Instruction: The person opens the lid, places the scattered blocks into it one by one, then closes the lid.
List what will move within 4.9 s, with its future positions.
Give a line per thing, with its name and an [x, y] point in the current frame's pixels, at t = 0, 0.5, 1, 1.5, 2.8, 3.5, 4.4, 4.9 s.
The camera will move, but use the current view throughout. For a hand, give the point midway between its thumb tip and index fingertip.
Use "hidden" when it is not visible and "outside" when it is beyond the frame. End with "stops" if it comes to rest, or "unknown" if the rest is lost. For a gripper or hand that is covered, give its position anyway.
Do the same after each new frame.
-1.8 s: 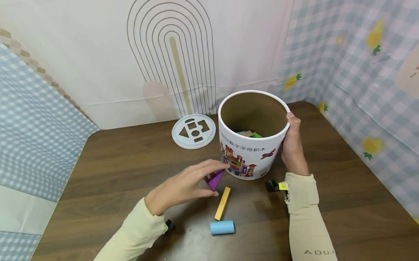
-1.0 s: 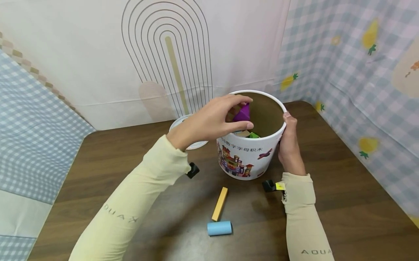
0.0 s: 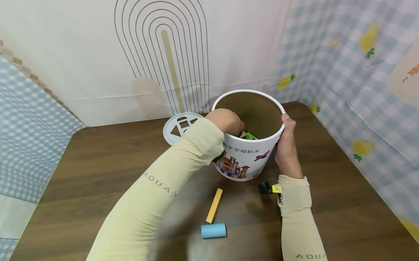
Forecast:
long yellow rectangular block: [214, 206] [214, 206] [214, 206] [216, 207] [215, 194] [233, 133] hidden hidden
left hand: [236, 135] [260, 117] [251, 133] [226, 199] [219, 193] [239, 132] [236, 138] [250, 133]

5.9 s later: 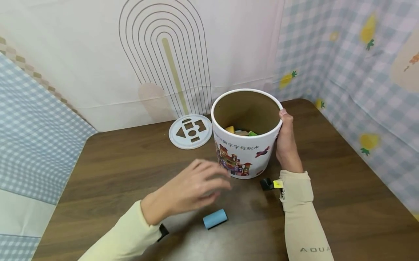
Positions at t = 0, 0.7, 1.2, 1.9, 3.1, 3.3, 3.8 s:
light blue cylinder block: [215, 219] [218, 232] [219, 234] [219, 190] [241, 112] [241, 120] hidden
left hand: [226, 189] [222, 230] [224, 232] [226, 188] [245, 111] [245, 123] [238, 135]

